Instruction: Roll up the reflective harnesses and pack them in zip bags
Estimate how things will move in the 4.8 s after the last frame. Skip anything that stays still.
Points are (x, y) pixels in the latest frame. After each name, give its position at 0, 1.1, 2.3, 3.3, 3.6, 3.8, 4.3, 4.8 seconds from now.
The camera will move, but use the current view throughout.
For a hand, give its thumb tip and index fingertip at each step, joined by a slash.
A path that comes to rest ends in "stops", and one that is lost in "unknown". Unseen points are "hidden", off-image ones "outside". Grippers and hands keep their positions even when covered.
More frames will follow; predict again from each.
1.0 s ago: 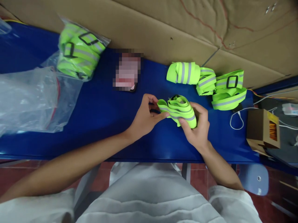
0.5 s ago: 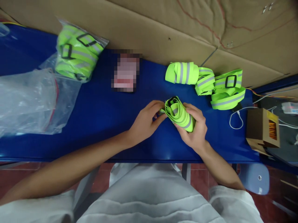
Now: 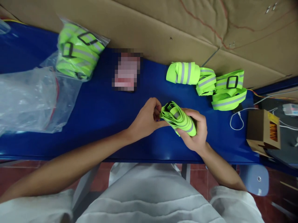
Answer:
neon green reflective harness: (179, 119) (173, 117) (171, 122) (188, 126) (190, 122) (191, 124) (172, 128) (170, 129)
clear zip bag: (30, 98) (30, 98) outside (147, 135) (145, 126) (149, 124) (141, 124) (145, 127)
left hand: (172, 123)/(161, 113) (176, 131)/(164, 98) (20, 111)/outside (167, 152)/(169, 115) (163, 139)/(170, 111) (164, 138)/(169, 106) (160, 140)/(171, 112) (162, 139)/(167, 108)
right hand: (177, 130)/(185, 113) (172, 130)/(176, 112) (173, 128)/(172, 119) (187, 137)/(185, 117) (189, 133)/(190, 114) (192, 137)/(192, 117) (179, 131)/(167, 125) (176, 133)/(168, 128)

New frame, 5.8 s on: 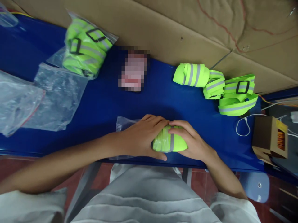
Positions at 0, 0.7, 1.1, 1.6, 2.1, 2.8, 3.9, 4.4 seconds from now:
neon green reflective harness: (169, 140) (167, 142) (167, 132) (164, 137) (162, 142) (138, 159) (157, 139) (155, 137)
clear zip bag: (143, 136) (144, 139) (142, 139) (142, 140) (140, 151) (146, 153) (160, 134) (158, 131)
left hand: (168, 163)/(170, 128) (168, 154)/(173, 130) (173, 151)/(173, 123) (171, 156)/(175, 129) (178, 162)/(178, 138) (175, 134)/(178, 124) (168, 120)/(169, 114) (163, 113)/(167, 110)
right hand: (172, 144)/(167, 132) (170, 145)/(162, 130) (175, 141)/(179, 120) (173, 143)/(172, 131) (170, 147)/(168, 141) (163, 166)/(156, 148) (182, 128)/(183, 120) (184, 126)/(185, 129)

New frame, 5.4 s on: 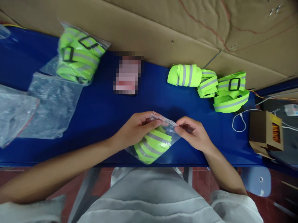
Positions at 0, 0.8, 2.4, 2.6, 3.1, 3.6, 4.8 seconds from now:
neon green reflective harness: (153, 144) (153, 151) (153, 159) (152, 158) (112, 139) (35, 99) (35, 99)
clear zip bag: (154, 139) (153, 146) (154, 155) (153, 154) (115, 132) (39, 97) (39, 97)
neon green reflective harness: (184, 76) (184, 76) (184, 76) (184, 76) (184, 76) (185, 69) (171, 112)
left hand: (165, 121)/(167, 123) (167, 130)/(169, 125) (166, 139)/(172, 118) (167, 138)/(172, 116) (120, 109)/(123, 90) unknown
right hand: (174, 129)/(176, 129) (170, 132)/(170, 134) (165, 135)/(163, 135) (166, 133)/(164, 132) (178, 118)/(175, 110) (184, 75)/(188, 64) (175, 123)/(176, 101)

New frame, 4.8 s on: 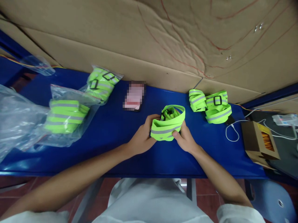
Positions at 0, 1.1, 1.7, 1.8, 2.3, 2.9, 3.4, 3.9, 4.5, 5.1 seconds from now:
neon green reflective harness: (168, 123) (167, 127) (167, 129) (168, 131) (171, 129) (169, 133) (164, 139) (169, 135) (163, 139) (151, 145)
left hand: (161, 134)/(160, 117) (162, 130)/(168, 127) (169, 149)/(170, 125) (169, 154)/(171, 128) (170, 156)/(171, 130) (165, 155)/(172, 145) (156, 172)/(155, 168) (160, 171)/(163, 157) (149, 183)/(157, 163) (104, 183)/(122, 176)
right hand: (172, 132)/(172, 114) (178, 129)/(182, 112) (174, 132)/(173, 114) (172, 138)/(171, 116) (177, 127)/(176, 114) (166, 134)/(158, 125) (162, 133)/(158, 123) (171, 121)/(170, 112) (172, 119)/(172, 110) (172, 119)/(172, 111)

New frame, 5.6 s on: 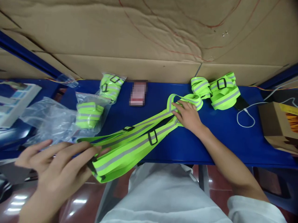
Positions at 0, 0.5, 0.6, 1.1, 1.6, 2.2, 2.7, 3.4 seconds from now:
neon green reflective harness: (144, 132) (149, 133) (147, 132) (145, 131) (157, 126) (176, 121) (172, 122) (172, 125)
left hand: (90, 156)/(94, 152) (95, 157)/(117, 149) (95, 155)/(115, 146) (92, 149)/(105, 142) (121, 143)/(137, 137) (169, 125)/(175, 110) (166, 124)/(168, 116) (166, 123)/(166, 117)
right hand: (173, 112)/(173, 104) (180, 107)/(176, 102) (183, 105)/(181, 98) (187, 105)/(187, 97) (165, 131)/(160, 125) (176, 110)/(178, 115) (172, 115)/(175, 121) (171, 115)/(175, 121)

